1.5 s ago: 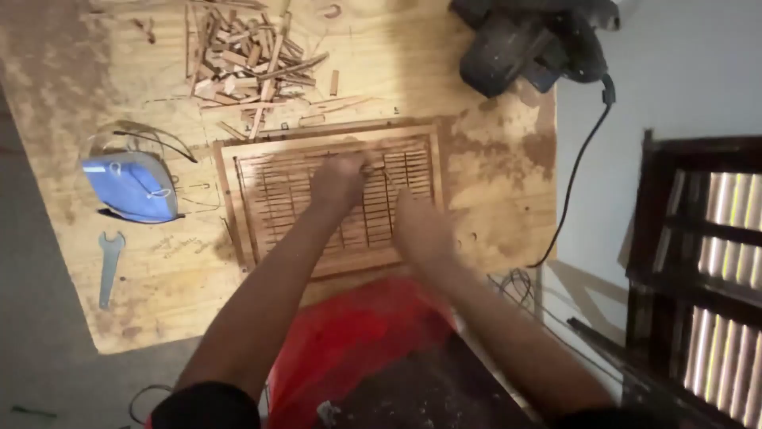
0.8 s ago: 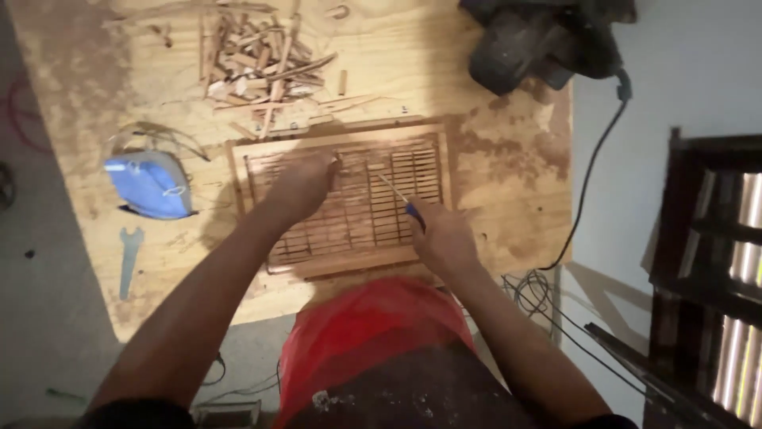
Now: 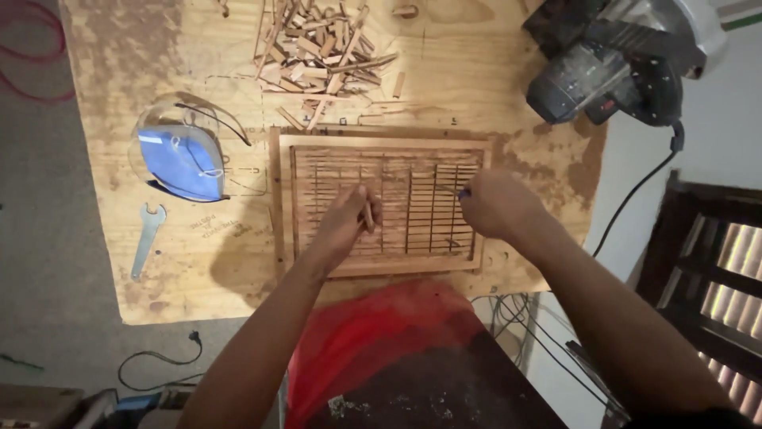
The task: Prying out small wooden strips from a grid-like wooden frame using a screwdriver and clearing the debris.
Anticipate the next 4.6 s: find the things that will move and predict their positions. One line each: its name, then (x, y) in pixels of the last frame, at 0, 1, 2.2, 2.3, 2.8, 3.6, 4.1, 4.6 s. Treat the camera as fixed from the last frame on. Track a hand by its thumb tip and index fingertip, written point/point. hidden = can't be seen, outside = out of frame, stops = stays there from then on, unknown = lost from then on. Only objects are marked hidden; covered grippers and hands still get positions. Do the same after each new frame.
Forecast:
blue-handled screwdriver: (462, 194) (445, 221) (503, 194) (496, 185) (470, 231) (437, 212) (441, 219) (468, 223)
handful of small wooden strips: (368, 212) (373, 212) (391, 209) (390, 210) (388, 203) hidden hidden hidden
left hand: (364, 187)/(378, 205) (397, 215)/(383, 219) (404, 204)/(385, 209) (404, 202)/(385, 207) (395, 196)/(383, 199) (405, 182)/(405, 186) (418, 180)/(413, 181) (426, 181)/(422, 185)
right hand: (458, 204)/(473, 214) (446, 236)/(450, 218) (507, 199)/(502, 190) (506, 182)/(505, 177) (466, 242)/(468, 225) (441, 226)/(444, 224) (439, 233)/(440, 215) (472, 245)/(472, 221)

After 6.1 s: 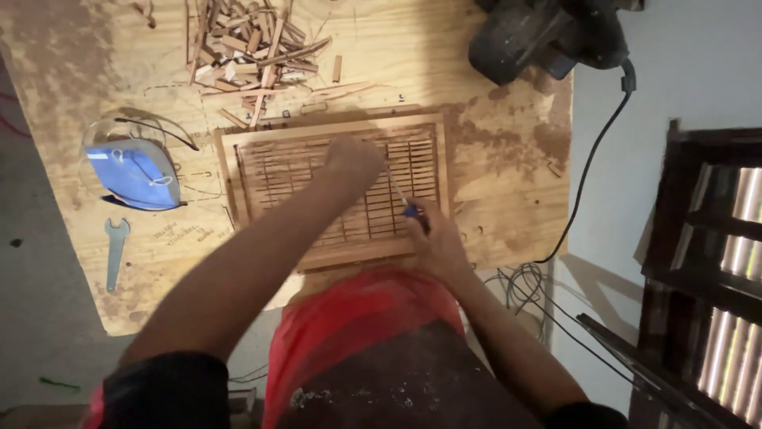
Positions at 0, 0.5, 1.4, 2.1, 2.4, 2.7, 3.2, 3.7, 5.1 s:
blue-handled screwdriver: (406, 204) (546, 176) (434, 205) (421, 177) (394, 108) (442, 169) (437, 149) (430, 184) (431, 189)
left hand: (364, 169)/(362, 172) (373, 164)/(367, 171) (373, 189)/(385, 207) (265, 65)/(246, 45) (271, 157)/(255, 132) (276, 163)/(250, 141) (309, 153)/(292, 137) (308, 158)/(292, 141) (314, 39)/(314, 40)
right hand: (406, 215)/(407, 196) (542, 184)/(550, 172) (424, 221)/(431, 213) (404, 183)/(412, 190) (363, 128)/(372, 116) (450, 190)/(455, 164) (439, 141)/(439, 133) (426, 203)/(433, 178) (439, 219)/(434, 192)

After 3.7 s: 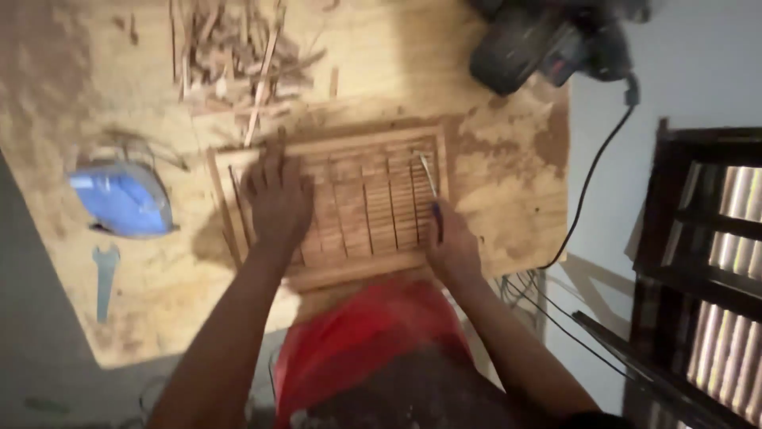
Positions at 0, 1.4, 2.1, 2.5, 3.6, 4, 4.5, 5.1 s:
blue-handled screwdriver: (435, 203) (435, 207) (446, 178) (436, 200) (449, 208) (428, 178) (411, 189) (431, 171)
left hand: (311, 175)/(295, 157) (322, 54)/(321, 56) (414, 158)/(409, 156) (354, 135)/(369, 125) (380, 106)/(385, 102) (314, 135)/(312, 126) (322, 155)/(319, 136) (388, 169)/(395, 156)
right hand: (429, 222)/(437, 197) (442, 238)/(438, 210) (444, 191)/(456, 184) (445, 233)/(439, 201) (453, 221)/(450, 205) (423, 195)/(419, 189) (419, 220)/(413, 188) (436, 163)/(444, 174)

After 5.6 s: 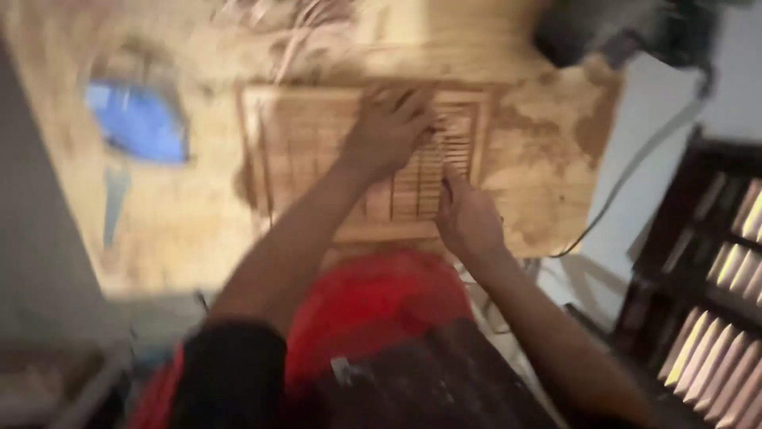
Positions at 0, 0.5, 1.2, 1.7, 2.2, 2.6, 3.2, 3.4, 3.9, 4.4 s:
blue-handled screwdriver: (445, 179) (469, 141) (447, 173) (466, 194) (496, 182) (494, 165) (479, 160) (463, 170) (483, 164) (471, 140)
left hand: (439, 129)/(430, 117) (425, 134)/(426, 120) (423, 139)/(427, 126) (432, 131)/(434, 121) (426, 142)/(426, 133) (383, 124)/(382, 136) (364, 99)/(396, 70) (406, 157)/(412, 151) (436, 142)/(439, 139) (434, 139)/(434, 145)
right hand: (442, 187)/(444, 171) (472, 148)/(477, 158) (448, 196)/(446, 169) (466, 203)/(462, 184) (501, 200)/(493, 176) (506, 188)/(497, 185) (486, 177)/(485, 173) (467, 209)/(471, 174) (482, 193)/(476, 180) (476, 148)/(473, 149)

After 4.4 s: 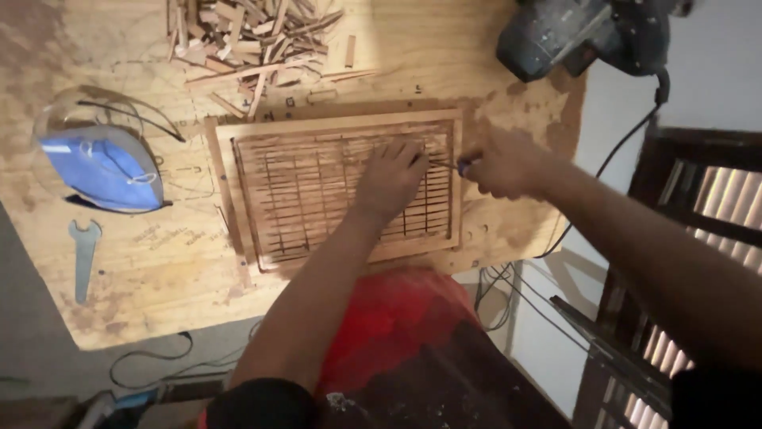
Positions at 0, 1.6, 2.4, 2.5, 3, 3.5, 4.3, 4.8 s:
blue-handled screwdriver: (458, 164) (464, 193) (451, 205) (455, 209) (460, 175) (435, 188) (460, 190) (433, 193)
left hand: (423, 161)/(421, 166) (347, 103)/(365, 68) (418, 167)/(418, 159) (418, 171)/(428, 161) (405, 168)/(429, 162) (418, 162)/(423, 151) (390, 56)/(406, 44) (392, 223)/(394, 208)
right hand: (464, 173)/(460, 172) (467, 205)/(458, 204) (446, 223)/(450, 203) (452, 215)/(451, 205) (464, 174)/(467, 187) (436, 223)/(439, 194) (461, 195)/(463, 203) (432, 236)/(436, 208)

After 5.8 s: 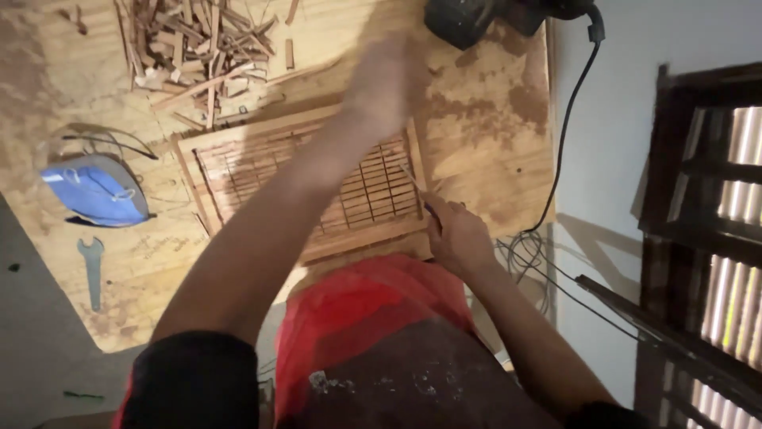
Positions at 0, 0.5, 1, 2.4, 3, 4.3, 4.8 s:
blue-handled screwdriver: (420, 195) (413, 166) (394, 197) (409, 203) (442, 201) (405, 206) (425, 216)
left hand: (402, 81)/(401, 78) (307, 115)/(306, 127) (369, 161)/(376, 143) (362, 162)/(364, 151) (397, 165)/(396, 142) (386, 185)/(387, 165) (393, 164)/(390, 158)
right hand: (432, 216)/(423, 195) (419, 177)/(419, 188) (395, 212)/(399, 193) (404, 213)/(409, 198) (440, 219)/(443, 198) (411, 224)/(416, 202) (429, 234)/(428, 206)

